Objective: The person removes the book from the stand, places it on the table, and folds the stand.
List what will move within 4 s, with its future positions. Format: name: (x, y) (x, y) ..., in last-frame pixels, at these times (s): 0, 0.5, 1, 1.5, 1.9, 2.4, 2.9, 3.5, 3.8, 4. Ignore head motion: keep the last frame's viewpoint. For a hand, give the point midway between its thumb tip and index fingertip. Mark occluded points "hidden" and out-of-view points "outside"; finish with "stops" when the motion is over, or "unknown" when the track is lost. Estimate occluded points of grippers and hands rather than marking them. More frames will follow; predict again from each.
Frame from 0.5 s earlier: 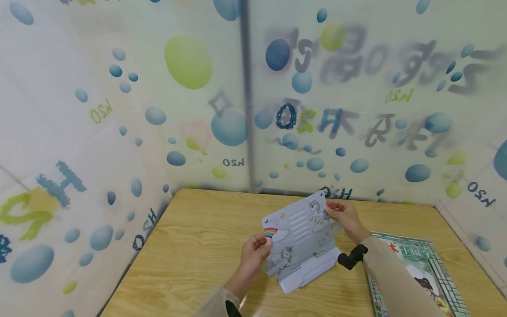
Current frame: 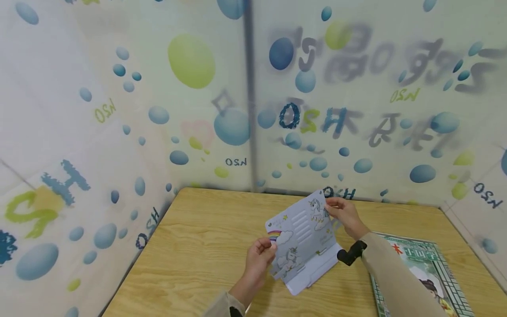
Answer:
right hand: (322, 203) (319, 202) (318, 201) (321, 203) (329, 216) (333, 238) (329, 251) (324, 257) stops

